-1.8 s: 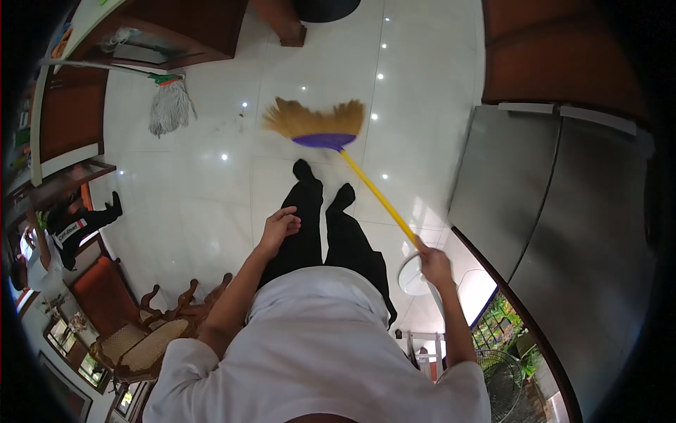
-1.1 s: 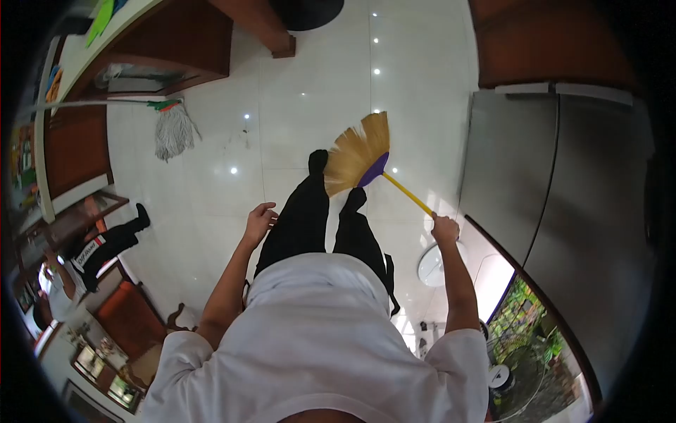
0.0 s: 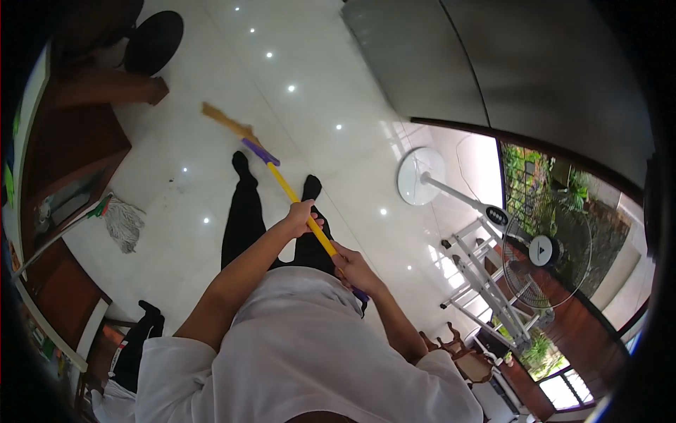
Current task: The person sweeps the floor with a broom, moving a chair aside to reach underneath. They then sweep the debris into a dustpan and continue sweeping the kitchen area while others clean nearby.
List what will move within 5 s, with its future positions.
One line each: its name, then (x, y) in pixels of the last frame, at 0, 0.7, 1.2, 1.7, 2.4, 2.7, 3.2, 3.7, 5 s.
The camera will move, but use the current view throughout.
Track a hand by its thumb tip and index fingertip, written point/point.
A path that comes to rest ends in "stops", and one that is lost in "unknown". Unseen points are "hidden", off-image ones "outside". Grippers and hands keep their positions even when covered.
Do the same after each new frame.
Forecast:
broom with yellow handle and purple collar: (270, 166) (408, 160) (309, 65) (263, 140) (298, 95) (295, 0) outside (178, 126) outside
left hand: (312, 200)/(313, 205) (368, 222)/(364, 225) (289, 233)/(292, 232) (261, 258)/(263, 253) (313, 152)/(310, 145) (293, 54)/(289, 59) (246, 82)/(253, 87) (228, 137)/(242, 137) outside
right hand: (336, 253)/(333, 239) (384, 187)/(388, 185) (318, 114)/(323, 105) (362, 232)/(356, 223) (316, 139)/(313, 141) (309, 41)/(308, 45) (304, 41)/(302, 32) (263, 133)/(257, 130) outside

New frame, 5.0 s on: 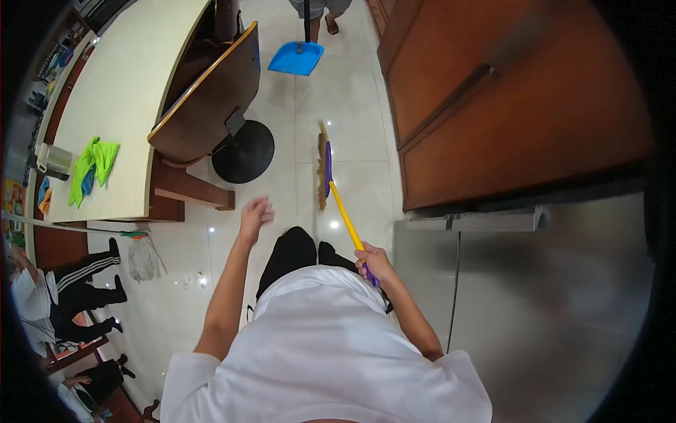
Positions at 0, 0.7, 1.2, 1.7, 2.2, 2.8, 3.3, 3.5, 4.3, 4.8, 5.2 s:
broom with yellow handle and purple collar: (332, 185) (344, 141) (329, 190) (237, 264) (140, 263) (116, 287) (127, 299) (120, 307) (128, 345) (159, 343) (156, 306)
blue dustpan with black handle: (297, 55) (265, 90) (257, 180) (204, 316) (165, 361) (158, 361) (157, 357) (159, 360) (174, 367) (198, 369) (201, 368)
left hand: (265, 200)/(268, 199) (314, 32)/(300, 30) (310, 90)/(300, 87) (189, 268)/(188, 268) (174, 371)/(174, 372) (169, 387)/(172, 389) (175, 389)/(179, 389) (181, 389)/(184, 389) (204, 393)/(207, 391) (233, 393)/(237, 394) (234, 394)/(237, 395)
right hand: (357, 252)/(354, 250) (374, 197)/(377, 194) (356, 210)/(358, 210) (280, 265)/(284, 267) (167, 270)/(167, 269) (120, 284)/(125, 281) (134, 292)/(135, 294) (117, 293)/(121, 291) (138, 341)/(139, 337) (159, 314)/(156, 319) (157, 274)/(156, 274)

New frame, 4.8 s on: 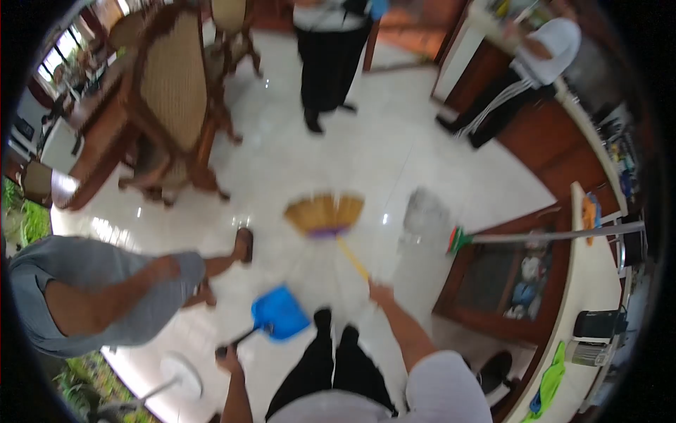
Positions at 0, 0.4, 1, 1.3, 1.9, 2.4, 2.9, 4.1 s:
broom with yellow handle and purple collar: (338, 237) (385, 310) (401, 334) (399, 334) (391, 334) (383, 338) (377, 340) (375, 336)
blue dustpan with black handle: (278, 315) (279, 336) (310, 333) (314, 336) (292, 343) (282, 334) (290, 331) (277, 337)
left hand: (228, 343)/(225, 344) (228, 348)/(225, 348) (240, 350)/(238, 348) (241, 346)/(240, 346) (230, 354)/(234, 360) (233, 341)/(231, 338) (246, 336)/(242, 331) (241, 344)/(241, 344)
right hand: (372, 289)/(369, 273) (413, 358)/(413, 348) (418, 377)/(418, 371) (412, 375)/(412, 369) (399, 375)/(400, 369) (391, 383)/(392, 380) (387, 385)/(391, 381) (387, 379)/(390, 376)

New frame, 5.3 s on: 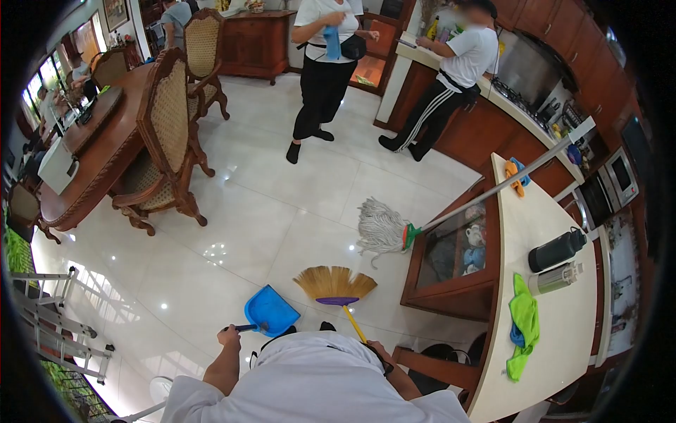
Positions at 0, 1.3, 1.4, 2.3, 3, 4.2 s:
broom with yellow handle and purple collar: (344, 306) (346, 304) (328, 302) (342, 303) (372, 319) (349, 311)
blue dustpan with black handle: (269, 313) (278, 287) (278, 286) (265, 280) (264, 284) (267, 286)
left hand: (233, 326)/(234, 329) (256, 292)/(250, 291) (262, 291)/(255, 289) (235, 289)/(230, 287) (222, 298)/(218, 294) (236, 293)/(231, 289)
right hand: (361, 343)/(365, 343) (342, 345)/(345, 341) (325, 343)/(328, 340) (341, 347)/(340, 347) (383, 383)/(383, 378) (351, 343)/(350, 347)

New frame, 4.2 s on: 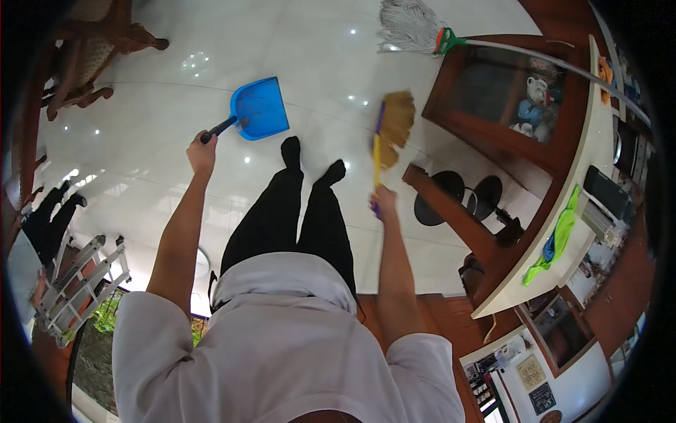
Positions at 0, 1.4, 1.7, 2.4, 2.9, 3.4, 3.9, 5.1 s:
broom with yellow handle and purple collar: (377, 137) (331, 49) outside (358, 0) (268, 19) (246, 88) (295, 65) outside
blue dustpan with black handle: (258, 110) (236, 114) (241, 102) (240, 99) (225, 133) (216, 151) (215, 168) (225, 172)
straw broom with wooden handle: hidden hidden hidden outside outside outside outside (243, 98)
left hand: (214, 134)/(206, 130) (224, 151)/(223, 153) (225, 159)/(221, 163) (228, 163)/(225, 168) (223, 190)/(227, 192) (222, 183)/(221, 188) (224, 200)/(213, 200) (230, 218)/(222, 215)
right hand: (377, 184)/(376, 189) (471, 124)/(459, 109) (422, 49)/(419, 52) (487, 74)/(477, 64) (305, 59)/(308, 56) (360, 88)/(353, 76) (448, 86)/(431, 68) (233, 97)/(241, 85)

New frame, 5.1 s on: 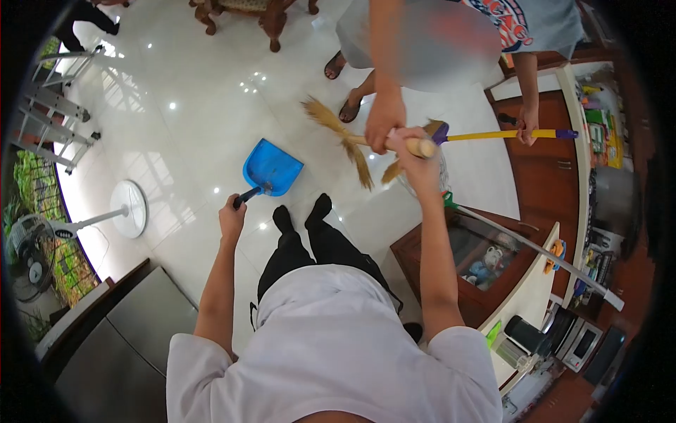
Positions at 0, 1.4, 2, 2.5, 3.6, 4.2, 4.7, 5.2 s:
blue dustpan with black handle: (270, 170) (287, 175) (298, 168) (290, 168) (257, 174) (235, 179) (249, 167) (279, 170)
straw broom with wooden handle: (353, 140) (416, 188) (358, 147) (378, 132) (356, 140) (250, 184) (361, 187) (315, 186)
left hand: (243, 203)/(238, 195) (256, 205)/(253, 197) (270, 204)/(263, 197) (263, 208)/(256, 205) (231, 222)/(225, 219) (219, 196)/(218, 189) (217, 187)/(218, 178) (243, 176)/(244, 168)
right hand: (394, 138)/(398, 137) (410, 250)/(405, 251) (359, 192)/(360, 194) (446, 199)/(440, 194) (433, 207)/(428, 202) (311, 234)/(303, 234) (370, 247)/(367, 247) (348, 289)/(347, 283)

